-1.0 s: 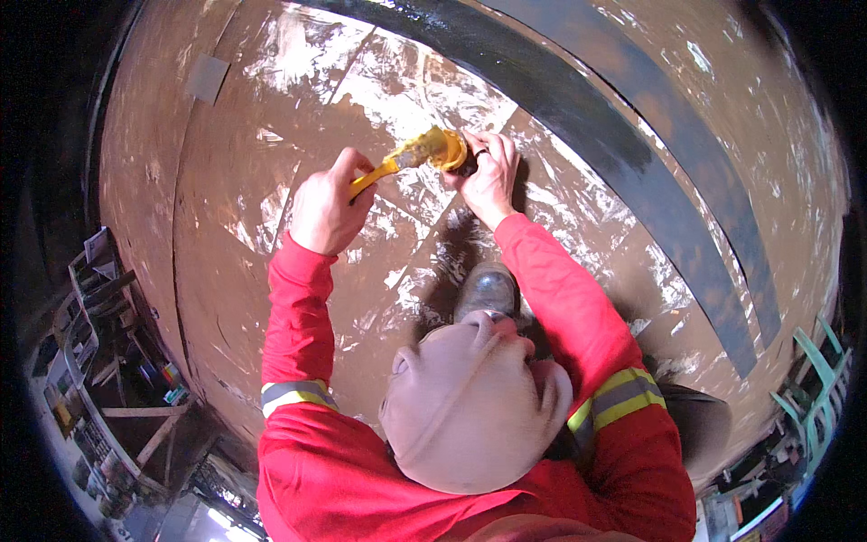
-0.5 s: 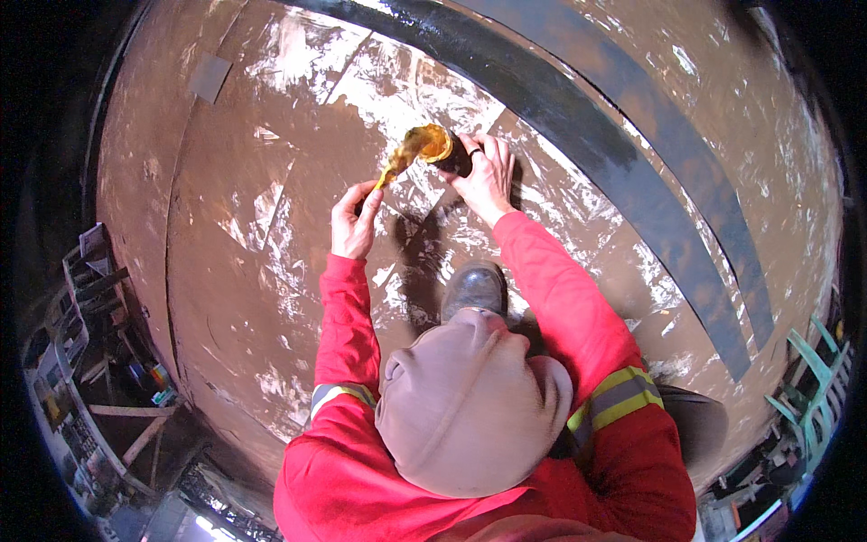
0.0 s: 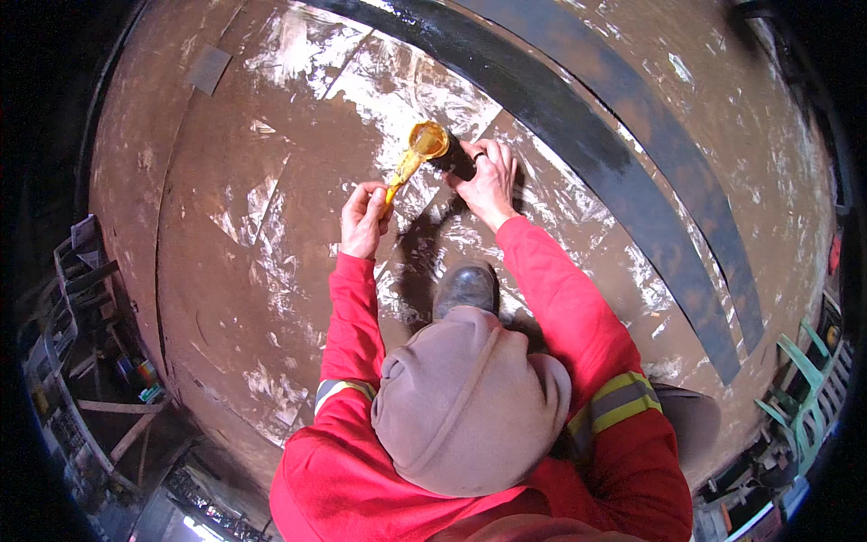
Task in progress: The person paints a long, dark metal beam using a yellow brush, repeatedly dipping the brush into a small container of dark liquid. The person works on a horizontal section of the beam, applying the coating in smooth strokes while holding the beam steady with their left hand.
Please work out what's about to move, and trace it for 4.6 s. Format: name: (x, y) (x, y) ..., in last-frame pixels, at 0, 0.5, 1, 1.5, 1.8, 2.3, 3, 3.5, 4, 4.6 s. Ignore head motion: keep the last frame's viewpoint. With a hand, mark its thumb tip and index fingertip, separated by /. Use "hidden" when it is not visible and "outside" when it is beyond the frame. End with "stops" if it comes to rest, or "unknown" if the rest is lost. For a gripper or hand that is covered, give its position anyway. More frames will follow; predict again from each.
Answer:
yellow paint brush: (404, 169) (404, 163) (400, 159) (402, 155) (378, 145) (372, 148) (658, 221) (641, 186) (617, 139) (595, 136)
left hand: (385, 191)/(387, 190) (391, 194)/(393, 192) (393, 196)/(403, 192) (388, 193)/(393, 192) (362, 187)/(373, 183) (352, 192)/(361, 192) (651, 222)/(647, 206) (637, 175)/(631, 168) (621, 128)/(614, 119) (607, 139)/(597, 108)
right hand: (450, 176)/(465, 145) (531, 207)/(531, 173) (656, 241)/(655, 212) (675, 283)/(676, 261) (664, 293)/(665, 271) (668, 282)/(668, 262) (658, 301)/(661, 267) (654, 299)/(660, 267) stops

